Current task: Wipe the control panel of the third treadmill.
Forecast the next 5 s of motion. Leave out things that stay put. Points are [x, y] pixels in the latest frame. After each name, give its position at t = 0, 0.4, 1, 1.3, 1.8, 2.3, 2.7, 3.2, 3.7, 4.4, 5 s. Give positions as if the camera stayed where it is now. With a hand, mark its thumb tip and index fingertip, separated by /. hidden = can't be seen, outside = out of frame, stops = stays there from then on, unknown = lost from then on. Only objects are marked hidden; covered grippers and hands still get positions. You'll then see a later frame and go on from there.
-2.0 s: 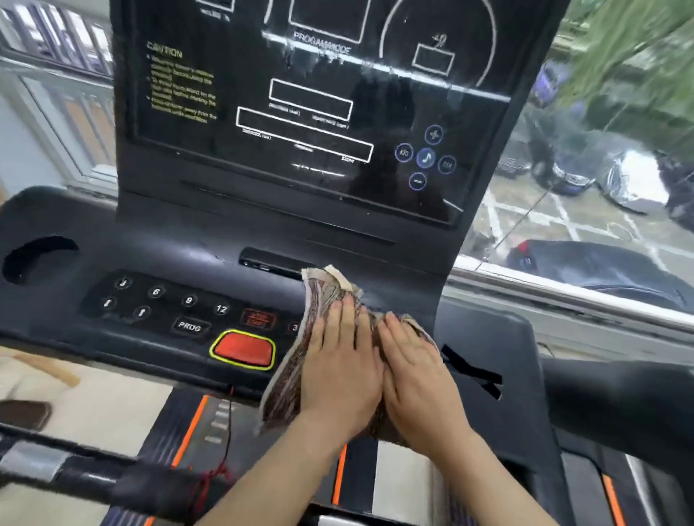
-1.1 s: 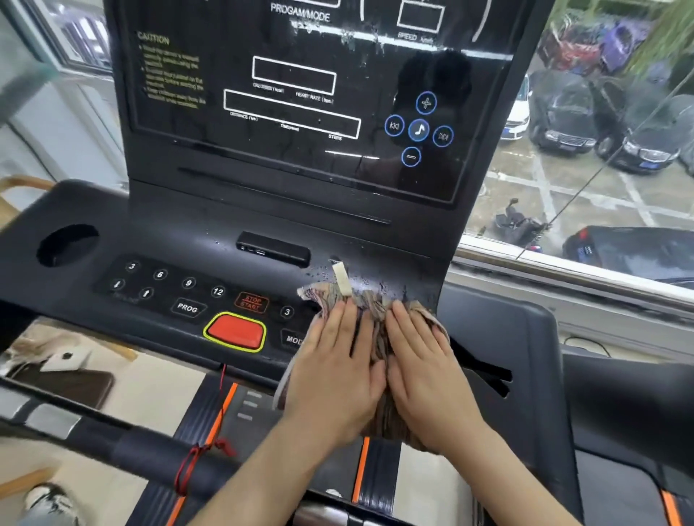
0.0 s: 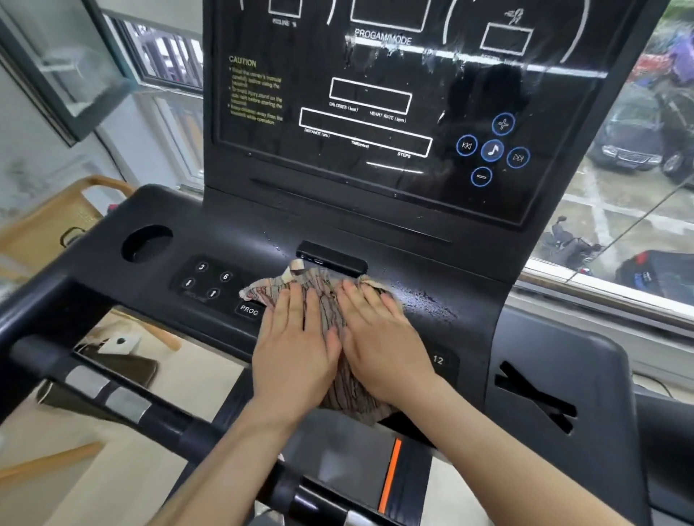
striped cleaning cloth: [334, 325] [425, 338] [437, 295] [426, 294] [382, 296] [282, 263] [233, 231] [329, 262] [452, 338] [426, 309] [390, 289]
left hand: [329, 326]/[305, 296] [418, 342]/[401, 303] [429, 289]/[419, 244] [427, 287]/[415, 245] [396, 282]/[382, 238] [294, 239]/[279, 199] [258, 217]/[221, 170] [391, 272]/[372, 217] [454, 295]/[455, 257] [429, 255]/[442, 239] [405, 220]/[402, 222]
right hand: [344, 325]/[341, 289] [436, 302]/[420, 276] [458, 242]/[454, 236] [446, 238]/[440, 229] [390, 227]/[379, 206] [262, 197]/[254, 177] [219, 183]/[212, 156] [396, 240]/[385, 205] [483, 293]/[460, 276] [461, 260]/[464, 245] [421, 229]/[418, 226]

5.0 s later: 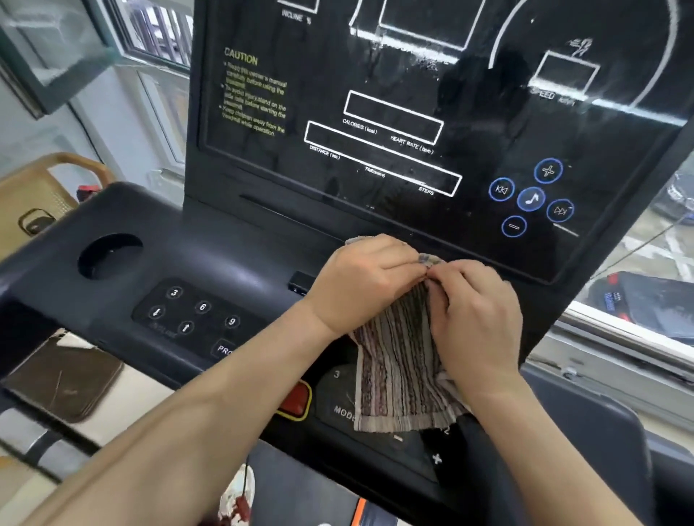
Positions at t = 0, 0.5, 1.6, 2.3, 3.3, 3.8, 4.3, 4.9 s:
striped cleaning cloth: [397, 342] [280, 291] [424, 326] [274, 274] [483, 282] [464, 219] [490, 133] [381, 75]
left hand: [421, 264]/[416, 264] [282, 201]/[287, 211] [457, 290]/[463, 279] [246, 212]/[250, 193] [474, 280]/[474, 231] [438, 260]/[438, 211] [450, 183]/[443, 120] [364, 117]/[339, 63]
right hand: [438, 276]/[434, 270] [304, 218]/[301, 225] [496, 295]/[490, 281] [294, 252]/[277, 216] [477, 273]/[495, 225] [457, 241]/[469, 188] [480, 131]/[503, 65] [367, 67]/[385, 8]

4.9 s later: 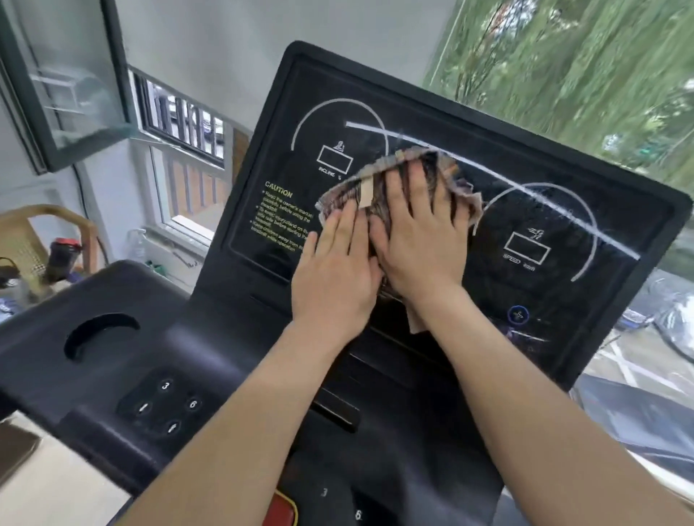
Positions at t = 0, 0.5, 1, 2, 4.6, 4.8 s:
striped cleaning cloth: [390, 222] [301, 229] [287, 116] [533, 285] hidden [293, 192]
left hand: [376, 254]/[359, 210] [289, 264]/[272, 223] [293, 174]/[266, 125] [542, 313]/[557, 266] unknown
right hand: [380, 215]/[396, 177] [302, 226]/[306, 185] [282, 114]/[282, 64] [513, 327]/[566, 284] unknown

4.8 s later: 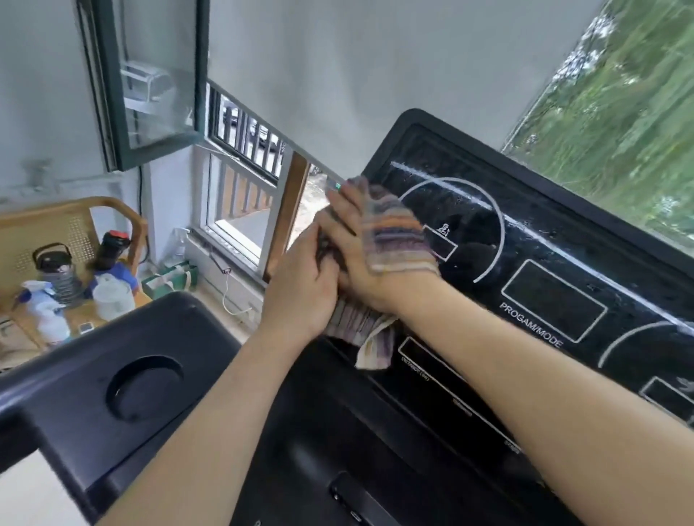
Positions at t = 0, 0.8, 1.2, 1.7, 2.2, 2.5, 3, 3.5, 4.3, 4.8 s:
striped cleaning cloth: [377, 266] [512, 228] [693, 336] outside outside outside outside outside [681, 434] outside
left hand: [331, 249]/[333, 218] [514, 256]/[476, 177] [683, 365]/[670, 264] outside outside outside outside [614, 450]/[612, 409] [654, 458]/[660, 394] [676, 343]/[687, 284]
right hand: [327, 255]/[326, 217] [506, 199]/[529, 165] [693, 323]/[692, 283] outside outside outside outside outside [634, 487]/[679, 434] [652, 365]/outside

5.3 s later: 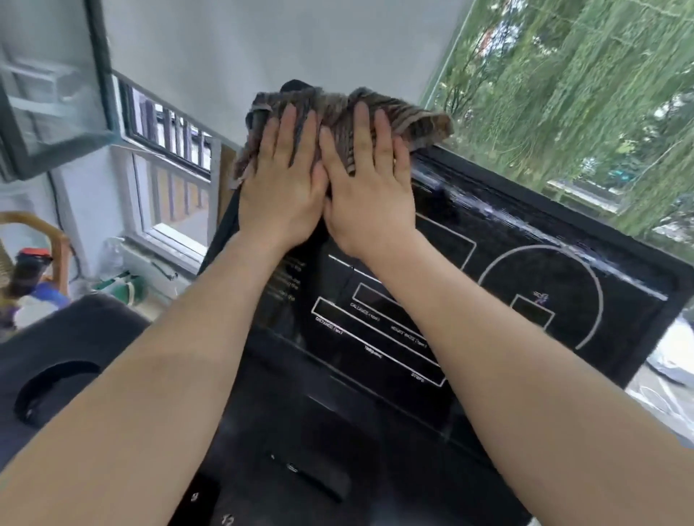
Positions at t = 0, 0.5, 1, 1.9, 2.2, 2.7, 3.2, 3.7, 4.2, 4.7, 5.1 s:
striped cleaning cloth: [334, 136] [425, 281] [318, 235] [232, 250] [201, 239] [111, 406] [128, 368] [263, 198] [325, 110] [336, 130] [525, 221]
left hand: [321, 158]/[308, 114] [423, 319]/[404, 266] [310, 268]/[296, 221] [236, 271]/[214, 232] [185, 299]/[199, 319] [65, 429]/[33, 460] [134, 386]/[143, 370] [240, 197]/[249, 206] [305, 67]/[323, 86] [322, 74]/[319, 100] [533, 160]/[508, 168]
right hand: [326, 186]/[330, 125] [425, 346]/[431, 288] [312, 295]/[317, 239] [244, 296]/[237, 252] [177, 303]/[196, 292] [68, 442]/[75, 428] [137, 394]/[144, 356] [228, 211]/[255, 191] [286, 53]/[327, 78] [333, 81]/[344, 109] [564, 179]/[545, 196]

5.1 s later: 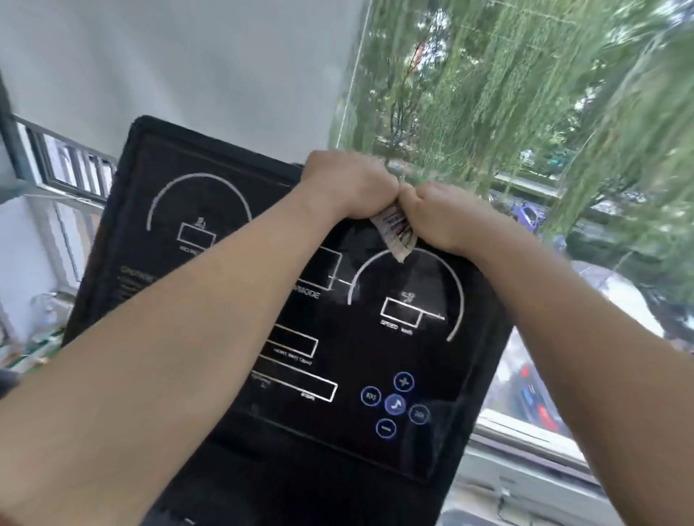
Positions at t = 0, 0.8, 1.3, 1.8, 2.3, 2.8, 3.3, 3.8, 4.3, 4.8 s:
striped cleaning cloth: [395, 224] [386, 237] [469, 311] outside outside outside outside outside outside outside
left hand: [385, 167]/[374, 176] [385, 169]/[363, 185] [540, 276]/[514, 267] [434, 509]/[406, 506] [440, 522]/[416, 500] outside outside outside outside outside
right hand: [413, 181]/[410, 198] [398, 185]/[402, 208] [507, 311]/[489, 295] outside outside outside outside outside outside outside

